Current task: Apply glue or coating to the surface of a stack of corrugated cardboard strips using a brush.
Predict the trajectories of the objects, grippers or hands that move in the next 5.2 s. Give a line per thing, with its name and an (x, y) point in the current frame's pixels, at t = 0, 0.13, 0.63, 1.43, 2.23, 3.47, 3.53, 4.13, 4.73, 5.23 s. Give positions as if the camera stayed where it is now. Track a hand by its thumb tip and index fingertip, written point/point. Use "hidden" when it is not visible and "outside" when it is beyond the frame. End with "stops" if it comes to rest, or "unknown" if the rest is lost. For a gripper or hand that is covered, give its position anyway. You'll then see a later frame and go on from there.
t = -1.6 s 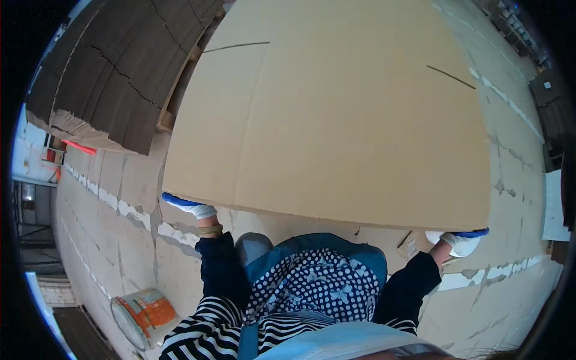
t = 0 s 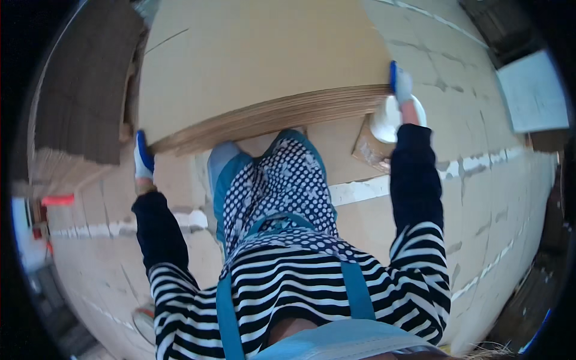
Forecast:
stack of corrugated cardboard sheets: (261, 58) (246, 71) (245, 71) (251, 53) (244, 66) (243, 60) (248, 58) (244, 66) (248, 65) (249, 52)
left hand: (142, 145)/(138, 137) (150, 154)/(136, 140) (136, 146)/(138, 146) (118, 142)/(124, 141) (128, 147)/(131, 157) (131, 124)/(131, 125) (137, 120)/(137, 123) (137, 124)/(138, 131) (139, 141)/(144, 152) (118, 142)/(128, 138)
right hand: (381, 61)/(383, 64) (383, 60)/(376, 63) (379, 61)/(379, 71) (397, 50)/(394, 63) (386, 62)/(393, 79) (378, 38)/(381, 43) (371, 40)/(377, 44) (371, 48)/(372, 56) (384, 70)/(392, 75) (392, 60)/(387, 64)

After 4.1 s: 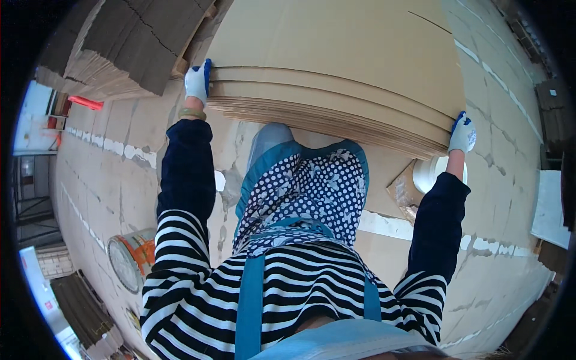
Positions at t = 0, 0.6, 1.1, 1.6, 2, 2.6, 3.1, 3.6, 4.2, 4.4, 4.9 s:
stack of corrugated cardboard sheets: (340, 58) (346, 61) (354, 50) (343, 56) (348, 56) (344, 62) (330, 58) (341, 56) (344, 63) (350, 57) (346, 60)
left hand: (210, 60)/(207, 66) (203, 76)/(203, 90) (182, 67)/(194, 68) (191, 69)/(188, 77) (201, 76)/(197, 92) (195, 68)/(193, 73) (187, 78)/(187, 89) (181, 72)/(187, 71) (194, 69)/(192, 78) (186, 78)/(190, 93) (187, 72)/(187, 80)
right hand: (462, 111)/(459, 118) (462, 137)/(465, 144) (475, 134)/(468, 134) (462, 123)/(460, 130) (459, 136)/(462, 147) (464, 124)/(460, 131) (470, 143)/(464, 144) (478, 141)/(470, 134) (461, 127)/(458, 134) (466, 141)/(462, 145) (470, 136)/(459, 138)

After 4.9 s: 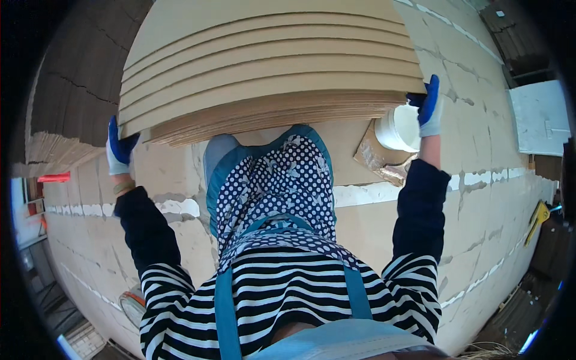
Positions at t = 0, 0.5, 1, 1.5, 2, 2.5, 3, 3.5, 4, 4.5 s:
stack of corrugated cardboard sheets: (268, 49) (268, 65) (264, 59) (262, 51) (264, 51) (265, 56) (271, 51) (266, 43) (266, 42) (262, 59)
left hand: (125, 119)/(129, 125) (133, 108)/(138, 119) (130, 106)/(128, 114) (143, 97)/(144, 101) (144, 95)/(147, 101) (147, 107)/(148, 112) (134, 102)/(142, 101) (136, 100)/(139, 101) (149, 76)/(145, 73) (143, 118)/(142, 135)
right hand: (420, 80)/(409, 86) (409, 73)/(409, 81) (419, 70)/(419, 77) (403, 61)/(405, 66) (406, 64)/(406, 70) (409, 71)/(410, 73) (406, 69)/(407, 69) (408, 67)/(408, 68) (418, 53)/(412, 55) (416, 96)/(420, 92)

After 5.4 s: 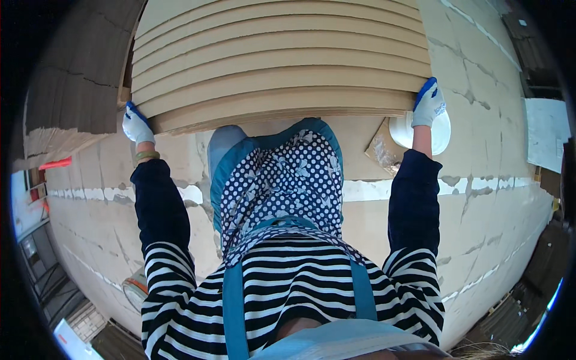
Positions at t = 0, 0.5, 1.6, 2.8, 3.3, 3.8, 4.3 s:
stack of corrugated cardboard sheets: (281, 52) (268, 53) (284, 49) (267, 43) (271, 41) (274, 14) (265, 1)
left hand: (130, 101)/(134, 108) (131, 105)/(130, 114) (134, 97)/(139, 108) (144, 92)/(148, 93) (135, 89)/(138, 95) (142, 82)/(150, 89) (143, 100)/(149, 89)
right hand: (435, 81)/(429, 85) (441, 83)/(437, 89) (432, 80)/(429, 84) (425, 58)/(426, 65) (422, 53)/(421, 64) (424, 50)/(423, 59) (427, 55)/(416, 58)

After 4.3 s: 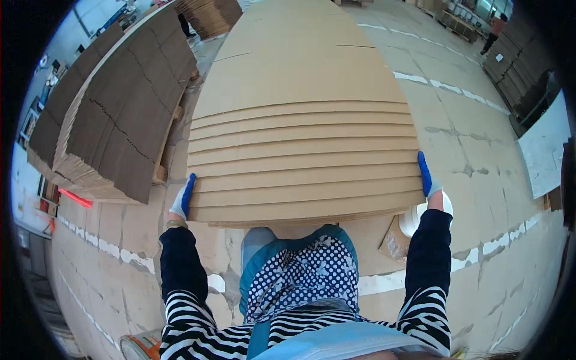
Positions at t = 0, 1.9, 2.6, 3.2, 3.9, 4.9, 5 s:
stack of corrugated cardboard sheets: (301, 121) (309, 165) (308, 168) (328, 150) (306, 151) (313, 163) (308, 164)
left hand: (191, 184)/(196, 176) (185, 183)/(184, 191) (188, 185)/(191, 192) (194, 168)/(194, 178) (193, 181)/(193, 192) (187, 184)/(188, 189) (186, 185)/(187, 192)
right hand: (424, 156)/(417, 160) (427, 173)/(427, 182) (431, 173)/(431, 176) (440, 158)/(436, 163) (429, 161)/(424, 169) (430, 172)/(429, 176) (428, 171)/(427, 176)

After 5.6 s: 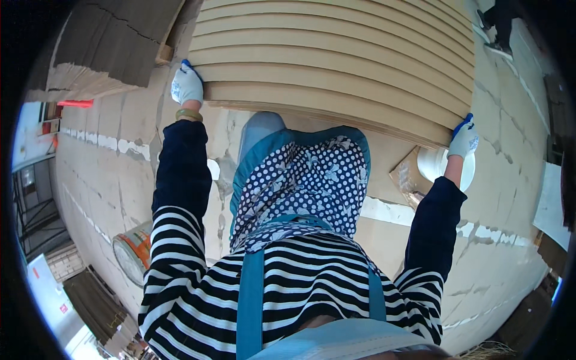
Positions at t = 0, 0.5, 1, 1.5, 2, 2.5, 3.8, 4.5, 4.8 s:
stack of corrugated cardboard sheets: (335, 54) (340, 47) (339, 54) (336, 53) (346, 35) (342, 31) stops
wooden glue brush: (413, 199) hidden hidden hidden hidden (438, 201) (459, 164) (471, 169) (472, 176)
left hand: (184, 61)/(185, 71) (203, 50)/(204, 51) (198, 55)/(198, 57) (195, 56)/(196, 57) (195, 38)/(191, 47) (211, 29)/(198, 46) (200, 31)/(188, 46) (204, 31)/(190, 47) (208, 32)/(191, 47)
right hand: (470, 114)/(467, 121) (470, 102)/(468, 107) (468, 108)/(465, 107) (464, 109)/(462, 115) (469, 160)/(464, 151) (432, 192)/(439, 201) (461, 163)/(458, 165) (455, 170)/(460, 165) (454, 184)/(457, 174)

